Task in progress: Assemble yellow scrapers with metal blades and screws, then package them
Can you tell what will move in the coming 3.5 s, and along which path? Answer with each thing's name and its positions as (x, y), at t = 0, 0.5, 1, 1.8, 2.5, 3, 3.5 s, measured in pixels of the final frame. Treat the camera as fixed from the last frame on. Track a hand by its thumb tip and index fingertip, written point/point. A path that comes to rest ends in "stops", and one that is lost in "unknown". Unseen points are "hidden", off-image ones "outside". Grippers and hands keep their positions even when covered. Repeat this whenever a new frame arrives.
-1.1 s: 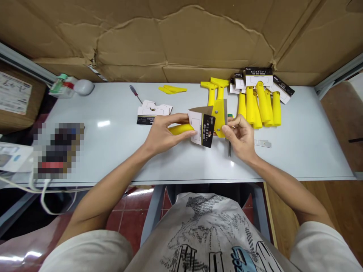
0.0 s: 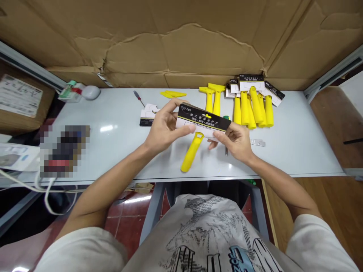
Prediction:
assembled yellow scraper: (194, 147) (294, 91) (268, 102) (260, 105) stops
black and white packaging card: (202, 123) (307, 55) (270, 82) (258, 82) stops
packaged yellow scraper: (269, 107) (269, 107) (269, 107) (269, 107) (275, 108) (277, 110) (272, 109)
left hand: (203, 132)/(190, 112) (266, 86)/(266, 70) (257, 129)/(261, 106) (258, 124)/(266, 102) (260, 127)/(263, 105) (258, 126)/(264, 104) (261, 123)/(262, 105)
right hand: (211, 137)/(214, 135) (311, 60)/(317, 66) (286, 69)/(287, 72) (264, 94)/(260, 90) (267, 106)/(264, 98) (267, 99)/(272, 89) (267, 95)/(271, 92)

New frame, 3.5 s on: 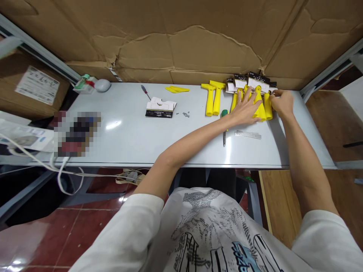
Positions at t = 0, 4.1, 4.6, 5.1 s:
left hand: (258, 119)/(260, 103) (185, 221)/(182, 212) unknown
right hand: (265, 94)/(269, 92) (239, 203)/(237, 209) (229, 205)/(234, 200) (228, 198)/(217, 197)

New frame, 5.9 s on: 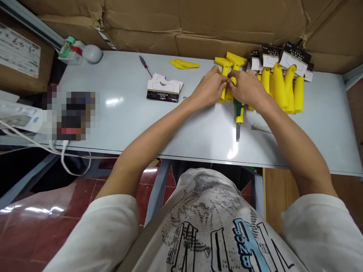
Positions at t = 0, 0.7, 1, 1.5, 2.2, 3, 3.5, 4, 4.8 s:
yellow scraper handle: (224, 77) (228, 58) (210, 83) (209, 130) (207, 134) stops
metal blade: (260, 128) hidden hidden hidden (265, 127) (276, 126) (272, 130) (273, 125) (229, 143)
green and yellow screwdriver: (239, 117) (239, 117) (239, 117) (239, 117) (239, 117) (238, 111) (238, 108) (248, 108) (246, 105)
left hand: (225, 84)/(228, 88) (234, 54)/(233, 72) (213, 96)/(215, 86) (209, 122)/(212, 118) (205, 111)/(212, 96) unknown
right hand: (234, 76)/(243, 93) (224, 87)/(217, 88) (245, 106)/(229, 107) (237, 103)/(226, 109) (271, 130)/(269, 128) (277, 136)/(279, 128) (264, 139)/(268, 136) (262, 138)/(268, 134) (228, 152)/(232, 149)

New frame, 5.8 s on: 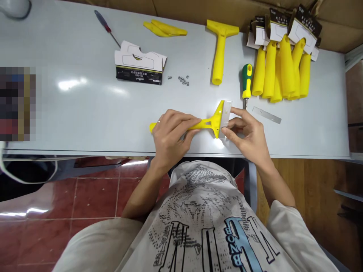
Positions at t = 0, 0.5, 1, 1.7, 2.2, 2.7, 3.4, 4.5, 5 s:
yellow scraper handle: (195, 125) (195, 125) (195, 125) (194, 124) (194, 124) (194, 124) (191, 122) (191, 121) (187, 122)
metal blade: (225, 119) (226, 119) (227, 120) (232, 117) (231, 120) (258, 125) (227, 118) (219, 120) (219, 120)
right hand: (215, 131)/(222, 110) (218, 132)/(235, 119) (222, 133)/(237, 121) (237, 130)/(232, 118) (237, 131)/(231, 120) (261, 130)/(286, 98) (220, 112)/(230, 103) (219, 114)/(221, 116) (220, 112)/(219, 116)

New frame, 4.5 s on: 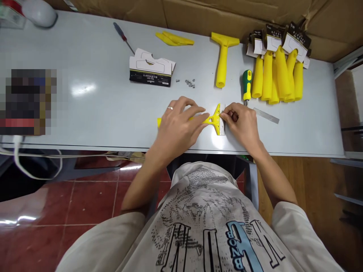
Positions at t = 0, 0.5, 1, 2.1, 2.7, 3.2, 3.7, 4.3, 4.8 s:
yellow scraper handle: (196, 120) (192, 121) (192, 121) (191, 121) (189, 122) (191, 121) (195, 123) (194, 127) (199, 126)
yellow clamp plate: (178, 39) hidden hidden (238, 117) (232, 113) (226, 114) (226, 117) (224, 122) (229, 123)
right hand: (222, 114)/(223, 116) (222, 112)/(221, 116) (258, 108)/(254, 116) (228, 119)/(234, 123) (224, 118)/(227, 119) (218, 119)/(225, 115) (218, 121)/(220, 120) (219, 124)/(217, 133) (224, 123)/(222, 126)

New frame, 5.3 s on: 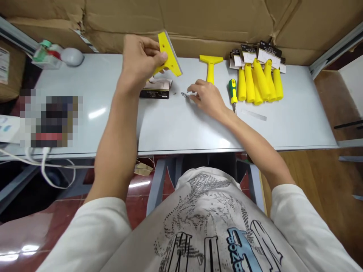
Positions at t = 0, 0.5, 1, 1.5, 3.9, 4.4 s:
yellow scraper handle: (153, 69) (146, 75) (145, 72) (174, 83) (186, 93) (186, 92)
metal blade: (173, 52) (175, 57) (179, 58) (204, 75) (211, 87) (211, 86)
yellow clamp plate: (168, 54) (170, 58) (173, 58) (197, 76) (205, 87) (205, 86)
left hand: (170, 50)/(165, 52) (168, 65)/(165, 56) (177, 71)/(165, 52) (195, 90)/(193, 69) (210, 98)/(197, 77) (211, 97)/(196, 77)
right hand: (196, 95)/(189, 93) (192, 95)/(186, 99) (194, 92)/(188, 96) (198, 64)/(202, 66) (189, 64)/(206, 80) (188, 69)/(204, 83)

